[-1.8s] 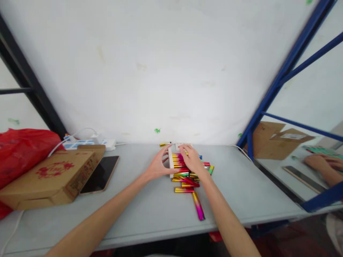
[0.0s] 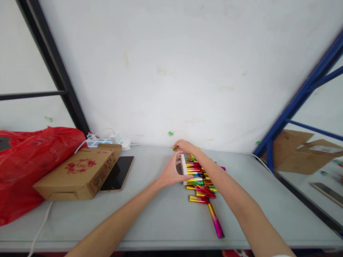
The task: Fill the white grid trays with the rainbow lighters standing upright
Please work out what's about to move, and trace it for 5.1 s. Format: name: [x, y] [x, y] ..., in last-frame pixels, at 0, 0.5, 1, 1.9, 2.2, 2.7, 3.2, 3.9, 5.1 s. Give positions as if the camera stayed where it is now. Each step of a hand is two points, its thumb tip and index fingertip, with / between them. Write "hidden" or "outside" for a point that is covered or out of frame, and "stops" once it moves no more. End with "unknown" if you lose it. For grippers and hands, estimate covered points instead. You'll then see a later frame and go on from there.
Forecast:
white grid tray: [184, 168] [184, 168] [185, 168] [181, 166] [176, 166] [177, 168] [163, 154] [169, 150] [187, 150]
bunch of rainbow lighters: [199, 176] [202, 177] [210, 180] [215, 180] [214, 179] [214, 178] [208, 181] stops
gold metallic lighter: [177, 148] [198, 157] hidden hidden hidden hidden hidden hidden hidden
left hand: [193, 177]/[185, 153] [192, 177]/[183, 150] [193, 178]/[184, 149] [188, 176]/[185, 150] [182, 175]/[181, 150] [180, 179]/[184, 154] [167, 160]/[161, 146] [173, 154]/[169, 152] [179, 148]/[180, 149]
right hand: [177, 151]/[173, 149] [199, 158]/[195, 158] [188, 159]/[186, 160] [190, 161]/[188, 160] [185, 169]/[182, 167] [178, 171]/[176, 163] [181, 159]/[180, 153] [187, 156]/[186, 157] [204, 154]/[203, 155]

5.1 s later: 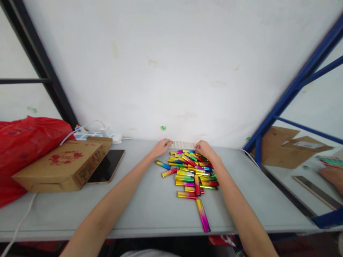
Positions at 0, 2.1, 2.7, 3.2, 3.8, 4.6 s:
white grid tray: [179, 145] [166, 173] stops
white grid tray: [188, 146] [175, 146] stops
magenta and gold lighter: [203, 215] [183, 151] [184, 158] [164, 166] [156, 164] [157, 163]
left hand: [171, 143]/[173, 144] [161, 183]/[161, 168] [153, 185]/[156, 168] stops
right hand: [196, 149]/[195, 150] [177, 146]/[181, 156] [180, 154]/[184, 164] [164, 159]/[169, 167] [156, 166]/[159, 165] [190, 158]/[192, 156]

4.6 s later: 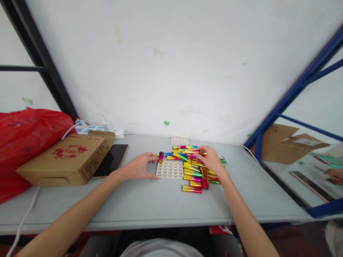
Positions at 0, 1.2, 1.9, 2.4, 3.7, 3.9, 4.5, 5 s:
magenta and gold lighter: [161, 157] [162, 158] [161, 157] [161, 156] [154, 156] [160, 154] [163, 154] [163, 154]
red and gold lighter: [196, 151] [178, 155] [170, 157] [162, 159] [153, 161] [159, 159] [162, 158] [162, 158]
green and gold lighter: hidden hidden hidden hidden [181, 149] [185, 150] [180, 154] [180, 157]
left hand: [159, 179]/[160, 163] [159, 179]/[161, 162] [159, 180]/[161, 162] [159, 180]/[160, 164] [150, 180]/[149, 164] [158, 177]/[156, 163] [161, 176]/[161, 163] [161, 176]/[160, 163]
right hand: [194, 153]/[196, 151] [171, 152]/[176, 160] [168, 156]/[170, 163] [161, 161]/[164, 162] [181, 151]/[179, 148] [181, 149]/[181, 147] [179, 146]/[178, 157] [179, 148]/[181, 162]

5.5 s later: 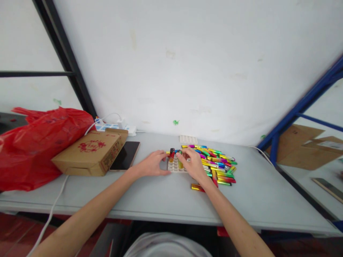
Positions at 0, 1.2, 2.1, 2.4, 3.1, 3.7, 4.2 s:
magenta and gold lighter: [172, 152] [164, 151] [167, 151] [170, 151] stops
red and gold lighter: [171, 156] [164, 154] [167, 154] [170, 154] stops
green and gold lighter: [181, 160] [164, 159] [167, 160] [169, 160] stops
blue and gold lighter: [175, 151] [175, 151] [189, 143] [192, 149] [188, 153] [173, 160] [171, 163]
left hand: [170, 173]/[169, 161] [162, 174]/[159, 162] [166, 174]/[163, 162] [168, 174]/[165, 162] stops
right hand: [177, 153]/[180, 157] [197, 148]/[195, 148] [190, 140]/[190, 136] [190, 142]/[187, 144] [181, 150]/[184, 158] [170, 161]/[177, 167] [168, 164]/[172, 164]

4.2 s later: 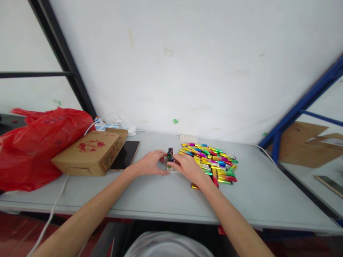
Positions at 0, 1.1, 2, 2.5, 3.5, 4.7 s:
magenta and gold lighter: hidden [220, 147] [191, 153] [181, 157] [170, 164] [169, 165]
right hand: [168, 163]/[172, 164] [220, 148]/[221, 147] [185, 150]/[190, 160] [178, 158]/[181, 162] [167, 168]/[173, 169] [212, 138]/[209, 136]

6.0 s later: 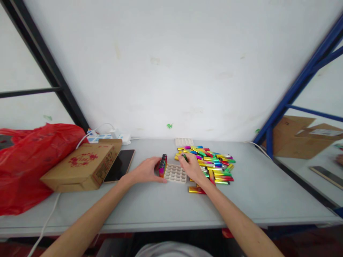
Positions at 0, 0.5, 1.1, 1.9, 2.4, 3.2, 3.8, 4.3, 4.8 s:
green and gold lighter: [185, 158] [177, 161] [174, 159] [170, 160] stops
magenta and gold lighter: hidden hidden hidden [194, 154] [195, 148] [189, 152] [193, 154] [179, 158] [172, 162]
right hand: [179, 155]/[184, 164] [173, 157]/[178, 163] [171, 159]/[174, 161] [194, 155]/[193, 153] [193, 149]/[194, 148] [189, 145]/[187, 152] [186, 151]/[190, 161] [175, 158]/[179, 164] [170, 162]/[175, 166]

